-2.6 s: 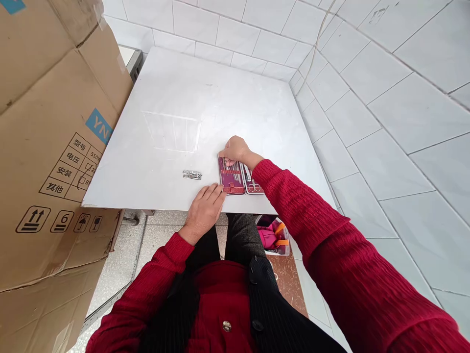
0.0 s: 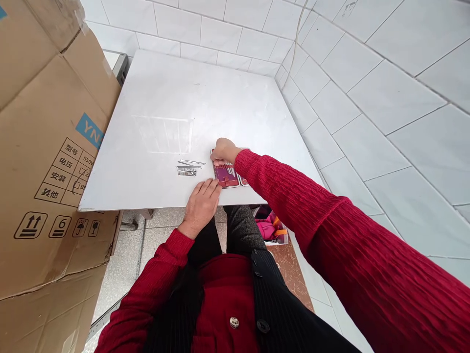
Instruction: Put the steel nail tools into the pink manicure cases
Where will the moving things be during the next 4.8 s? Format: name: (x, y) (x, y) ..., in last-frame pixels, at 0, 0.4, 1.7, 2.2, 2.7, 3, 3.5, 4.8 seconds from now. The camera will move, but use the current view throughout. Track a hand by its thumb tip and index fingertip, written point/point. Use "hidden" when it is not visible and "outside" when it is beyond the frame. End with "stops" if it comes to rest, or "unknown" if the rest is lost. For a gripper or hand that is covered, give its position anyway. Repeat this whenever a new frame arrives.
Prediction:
slim steel nail pick: hidden hidden (227, 164) (197, 158) stops
left hand: (215, 196)/(224, 186) (215, 195)/(223, 185) (215, 195)/(223, 185) (214, 195)/(222, 186) (216, 195)/(222, 185) (219, 192)/(224, 185) (221, 189)/(224, 185) (223, 191)/(227, 187)

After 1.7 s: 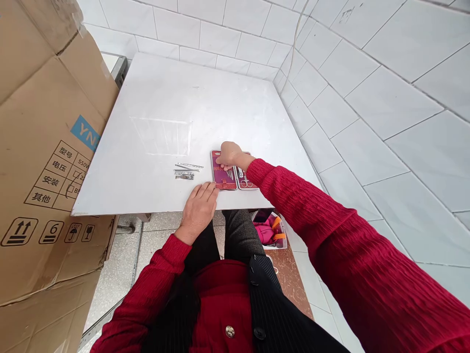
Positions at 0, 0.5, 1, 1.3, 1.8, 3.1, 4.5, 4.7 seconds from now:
slim steel nail pick: (225, 168) (194, 161) stops
left hand: (212, 199)/(221, 188) (212, 199)/(219, 189) (213, 199)/(220, 189) (217, 196)/(222, 188) (219, 192)/(222, 189) stops
right hand: (218, 165)/(218, 166) (194, 161)/(195, 163) (231, 158)/(230, 163) (229, 161)/(228, 163) unknown

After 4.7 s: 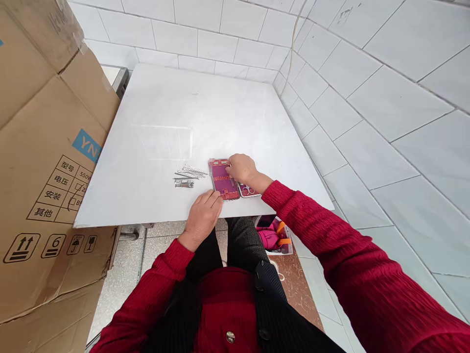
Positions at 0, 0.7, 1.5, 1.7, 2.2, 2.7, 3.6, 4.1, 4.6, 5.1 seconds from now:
slender steel nail tool: hidden (231, 174) (204, 163) (193, 170) (192, 166) stops
left hand: (221, 204)/(224, 200) (221, 203)/(224, 200) (220, 205)/(224, 200) (219, 205)/(224, 200) (220, 200)/(225, 197) (219, 158)/(218, 162) (223, 154)/(222, 160) stops
right hand: (231, 168)/(229, 170) (228, 173)/(226, 175) (200, 160)/(201, 160) (189, 169)/(187, 166) (252, 150)/(251, 153) (247, 158)/(246, 157) (248, 156)/(245, 159) (247, 158)/(248, 161) (249, 156)/(249, 157) (240, 182)/(247, 185)

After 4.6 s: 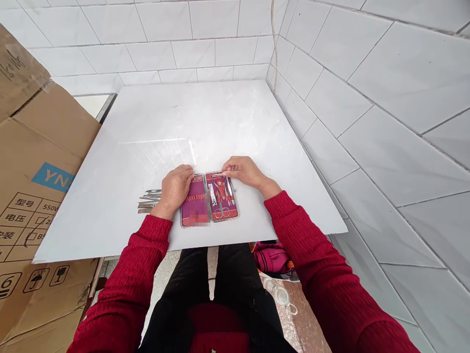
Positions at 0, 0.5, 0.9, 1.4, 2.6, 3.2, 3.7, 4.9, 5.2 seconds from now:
steel nail clipper: (213, 195) (212, 194) (216, 205) (248, 180) (243, 185) stops
steel cuticle nipper: (220, 188) (220, 188) (220, 188) (220, 188) (220, 188) (220, 188) (219, 184) (233, 168) (218, 174)
right hand: (222, 172)/(224, 172) (210, 204)/(222, 206) (222, 215)/(232, 218) (253, 187)/(259, 191) (232, 172)/(231, 175) (229, 171)/(236, 175) (230, 173)/(232, 179) (246, 158)/(246, 162) (229, 191)/(230, 195)

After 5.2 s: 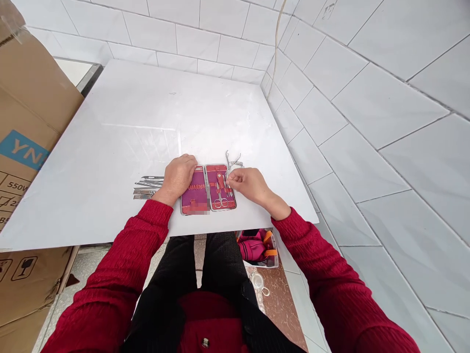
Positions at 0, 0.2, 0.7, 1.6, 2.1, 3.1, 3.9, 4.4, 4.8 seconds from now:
small steel scissors: (220, 200) (220, 201) (222, 205) (242, 186) stops
steel tweezers: hidden hidden hidden (229, 181) (228, 181) (228, 178) (228, 178) (237, 165) hidden
right hand: (229, 182)/(230, 186) (228, 200)/(228, 204) (232, 207)/(231, 211) (231, 176)/(235, 180) (223, 175)/(228, 177) (225, 170)/(228, 173) (225, 170)/(230, 175) (236, 154)/(238, 160) (235, 168)/(236, 172)

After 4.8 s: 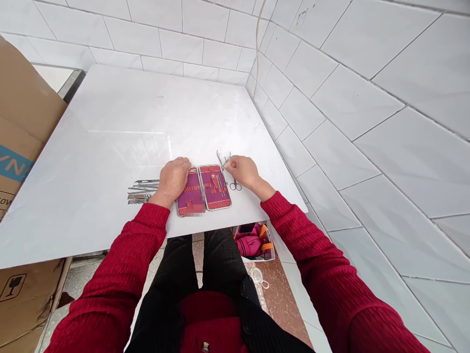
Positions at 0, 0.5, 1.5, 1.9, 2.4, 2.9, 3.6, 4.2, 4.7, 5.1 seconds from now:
short steel nail tool: (219, 181) (219, 181) (226, 168) (234, 162) stops
left hand: (188, 166)/(191, 172) (187, 168)/(190, 174) (186, 168)/(190, 173) (188, 167)/(190, 173) (183, 171)/(190, 169) (185, 222)/(190, 214) (185, 224)/(192, 216) (144, 219)/(145, 205) (143, 220)/(148, 207) (142, 219)/(148, 207)
right hand: (227, 167)/(229, 171) (217, 181)/(220, 181) (224, 164)/(225, 163) (235, 164)/(238, 165) (243, 166)/(242, 168) (243, 168)/(241, 170) (164, 198)/(159, 201) (147, 192)/(149, 197) (153, 188)/(156, 195) (155, 187)/(159, 193)

